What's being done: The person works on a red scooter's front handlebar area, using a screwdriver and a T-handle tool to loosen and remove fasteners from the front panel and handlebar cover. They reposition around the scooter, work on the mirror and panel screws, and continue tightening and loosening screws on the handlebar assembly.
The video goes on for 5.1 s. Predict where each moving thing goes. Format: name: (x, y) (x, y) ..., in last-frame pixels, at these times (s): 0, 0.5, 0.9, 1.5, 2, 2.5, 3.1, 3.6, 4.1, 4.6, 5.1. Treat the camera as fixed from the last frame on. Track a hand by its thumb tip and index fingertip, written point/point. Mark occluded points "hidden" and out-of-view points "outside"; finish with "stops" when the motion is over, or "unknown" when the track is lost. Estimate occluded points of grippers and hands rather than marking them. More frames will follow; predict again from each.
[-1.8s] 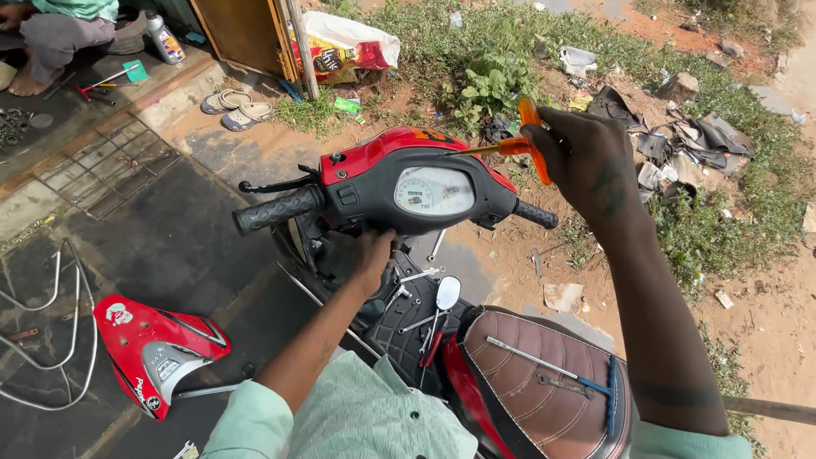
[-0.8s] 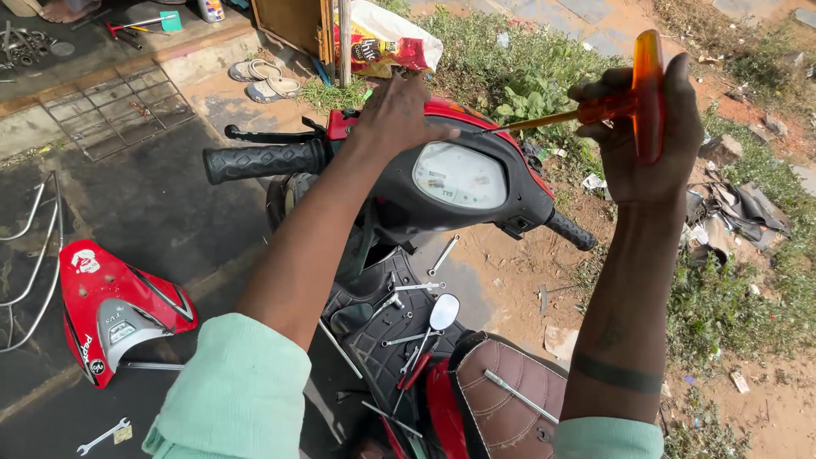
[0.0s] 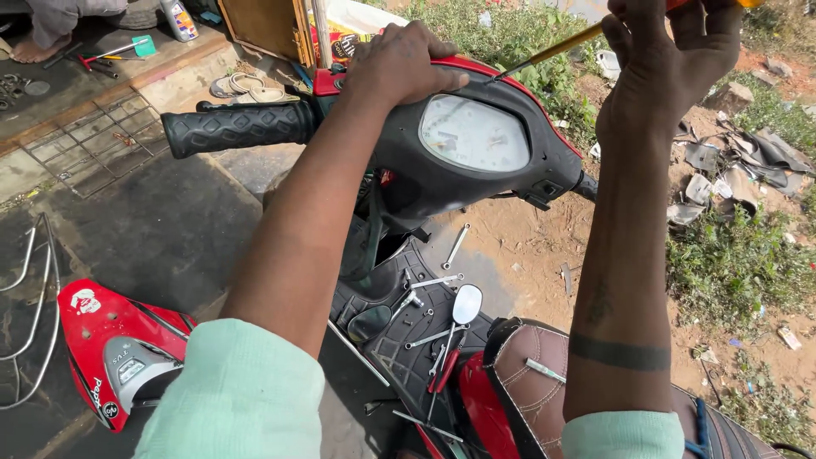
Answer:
orange T-handle screwdriver: (593, 32) (613, 40) (598, 60) (614, 96) (638, 41) outside outside outside outside outside outside
red and black scooter handlebar with speedometer: (446, 131) (448, 143) (440, 160) (428, 177) (395, 145) stops
left hand: (464, 84)/(442, 47) (465, 95)/(429, 37) (468, 111)/(431, 57) (468, 115)/(453, 82) (548, 42)/(588, 25) outside (488, 7)/(514, 5) (484, 4)/(512, 1) (494, 4)/outside outside/(520, 1) outside
right hand: outside (627, 21)/(659, 7) (583, 58)/(616, 33) (592, 95)/(614, 90) (618, 18)/outside outside outside/(691, 29) outside unknown

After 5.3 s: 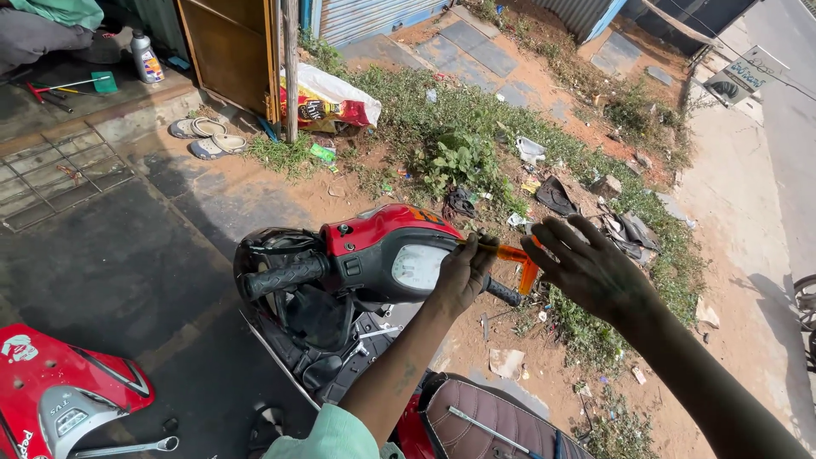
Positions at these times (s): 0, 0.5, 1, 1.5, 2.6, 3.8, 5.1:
right hand: (534, 267)/(528, 239) (525, 269)/(537, 244) (534, 239)/(538, 269) (529, 243)/(545, 261) (528, 249)/(535, 265) (530, 252)/(544, 262) (535, 271)/(538, 250)

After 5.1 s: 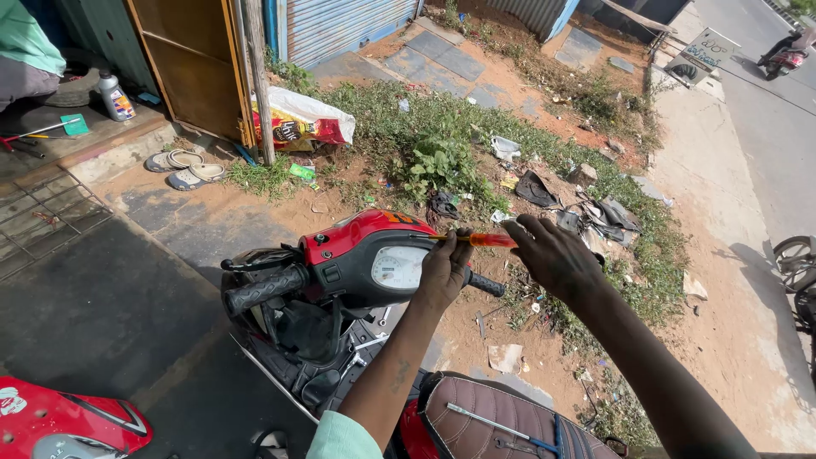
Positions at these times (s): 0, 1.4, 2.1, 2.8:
orange T-handle screwdriver: (478, 238) (477, 235) (515, 353) outside
red and black scooter handlebar with speedometer: (380, 259) (394, 263) (415, 275) (408, 292)
left hand: (451, 233)/(456, 229) (407, 252)/(392, 206) (341, 299)/(302, 290) (332, 416)/(317, 377)
right hand: (508, 246)/(509, 226) (488, 244)/(467, 231) (530, 358)/(513, 348) outside

